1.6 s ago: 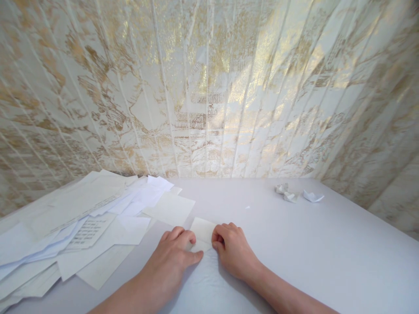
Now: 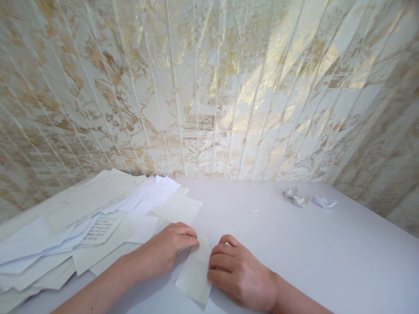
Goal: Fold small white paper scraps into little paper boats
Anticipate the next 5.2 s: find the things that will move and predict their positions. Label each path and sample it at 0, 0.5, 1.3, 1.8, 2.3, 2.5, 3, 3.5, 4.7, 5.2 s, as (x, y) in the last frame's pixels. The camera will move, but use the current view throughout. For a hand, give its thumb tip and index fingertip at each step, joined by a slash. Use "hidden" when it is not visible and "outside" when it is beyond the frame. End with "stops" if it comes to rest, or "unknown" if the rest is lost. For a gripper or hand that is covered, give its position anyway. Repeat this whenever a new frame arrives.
small white paper scrap: (196, 270) (207, 254) (206, 252) stops
left hand: (185, 249)/(204, 253) (199, 279)/(202, 281) (202, 263)/(196, 274) (201, 258)/(199, 273) (201, 259)/(199, 275) (201, 260)/(198, 274) (207, 262)/(202, 249) (208, 265)/(203, 252) (201, 265)/(192, 276) (205, 263)/(198, 259)
right hand: (213, 276)/(215, 284) (218, 267)/(216, 270) (219, 260)/(218, 262) (218, 259)/(218, 263) (229, 254)/(219, 254) (218, 258)/(216, 254) (220, 260)/(215, 256) stops

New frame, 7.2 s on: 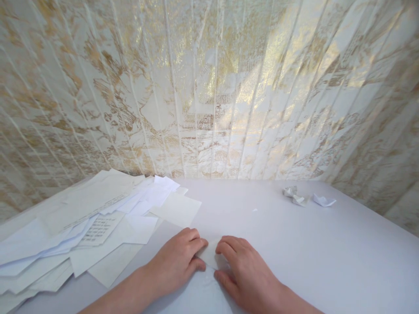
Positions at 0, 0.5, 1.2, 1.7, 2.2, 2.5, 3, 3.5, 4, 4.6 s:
small white paper scrap: (210, 254) (213, 257) (210, 254) (216, 258) (215, 256) (216, 257) (215, 252) (216, 258) (215, 259) (215, 261)
left hand: (204, 263)/(209, 251) (199, 262)/(215, 256) (194, 252)/(200, 262) (208, 261)/(214, 272) (206, 249)/(203, 261) (207, 249)/(202, 259) (217, 254)/(202, 255) (203, 252)/(197, 248) (193, 258)/(199, 249) (207, 265)/(213, 228)
right hand: (222, 271)/(217, 260) (230, 272)/(219, 258) (228, 272)/(219, 262) (227, 263)/(224, 281) (231, 254)/(229, 264) (231, 256)/(229, 263) (229, 255)/(227, 262) (235, 259)/(232, 254) (239, 263)/(233, 258) (232, 249)/(234, 257)

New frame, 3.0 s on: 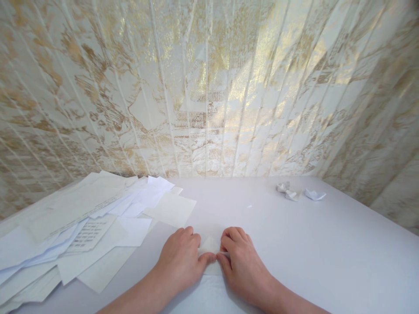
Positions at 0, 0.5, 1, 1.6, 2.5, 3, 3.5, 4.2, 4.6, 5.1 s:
small white paper scrap: (209, 250) (211, 257) (210, 257) (210, 260) (212, 250) (209, 248) (207, 245) (207, 245) (208, 244) (209, 242)
left hand: (212, 253)/(198, 254) (198, 252)/(192, 248) (188, 258)/(194, 248) (202, 264)/(208, 226) (199, 248)/(208, 255) (196, 255)/(199, 268) (193, 247)/(190, 258) (193, 248)/(192, 259) (189, 252)/(200, 250) (201, 254)/(221, 255)
right hand: (224, 253)/(222, 260) (230, 256)/(227, 252) (234, 260)/(228, 256) (226, 247)/(228, 254) (229, 247)/(221, 258) (222, 253)/(225, 257) (224, 242)/(225, 250) (222, 240)/(226, 247) stops

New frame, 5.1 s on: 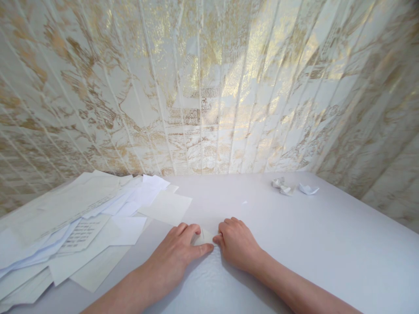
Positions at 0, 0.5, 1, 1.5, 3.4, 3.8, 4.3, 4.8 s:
left hand: (196, 251)/(216, 251) (192, 252)/(215, 247) (190, 253)/(206, 252) (178, 256)/(179, 272) (199, 244)/(203, 237) (199, 245)/(204, 236) (195, 245)/(201, 239) (193, 246)/(204, 229)
right hand: (218, 235)/(221, 240) (221, 229)/(221, 229) (218, 234)/(220, 231) (227, 233)/(220, 233) (199, 239)/(195, 232) (199, 243)/(194, 235) (202, 245)/(193, 236) (208, 242)/(207, 244)

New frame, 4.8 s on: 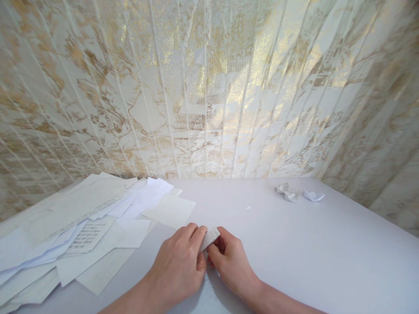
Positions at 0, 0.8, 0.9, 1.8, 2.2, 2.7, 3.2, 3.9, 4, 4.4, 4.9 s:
small white paper scrap: (209, 238) (205, 242) (204, 240) (198, 248) (208, 244) (205, 262) (206, 270) (205, 265) stops
left hand: (197, 251)/(208, 233) (200, 240)/(204, 210) (202, 236)/(204, 210) (203, 241)/(210, 228) (207, 238)/(205, 215) (206, 245)/(210, 234) (214, 260)/(205, 240) (206, 237)/(202, 237) (207, 236)/(202, 238) (211, 258)/(210, 245) (202, 249)/(208, 257)
right hand: (212, 247)/(211, 249) (214, 250)/(211, 246) (216, 248)/(213, 244) (210, 262)/(203, 249) (219, 242)/(214, 240) (215, 246)/(209, 249) (216, 252)/(209, 250) (218, 248)/(208, 248) (218, 248)/(209, 251) (217, 246)/(210, 247) (216, 253)/(207, 241)

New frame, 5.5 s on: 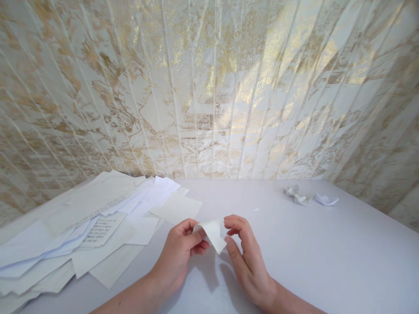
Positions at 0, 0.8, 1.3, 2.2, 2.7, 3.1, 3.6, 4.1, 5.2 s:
small white paper scrap: (213, 235) (217, 254) (216, 265) (209, 265) (213, 270) (214, 255) (213, 250) (212, 238) (213, 239)
left hand: (210, 227)/(203, 236) (210, 252)/(216, 235) (222, 256)/(213, 248) (214, 245)/(208, 249) (213, 251)/(214, 247) (206, 246)/(214, 254) (208, 247)/(217, 238) (213, 238)/(210, 225) (211, 239)/(212, 225)
right hand: (230, 239)/(225, 227) (229, 246)/(211, 239) (228, 253)/(219, 251) (224, 256)/(215, 256) (222, 252)/(214, 251) (220, 252)/(217, 242) (226, 243)/(222, 245) (226, 238)/(219, 242) (223, 240)/(221, 239)

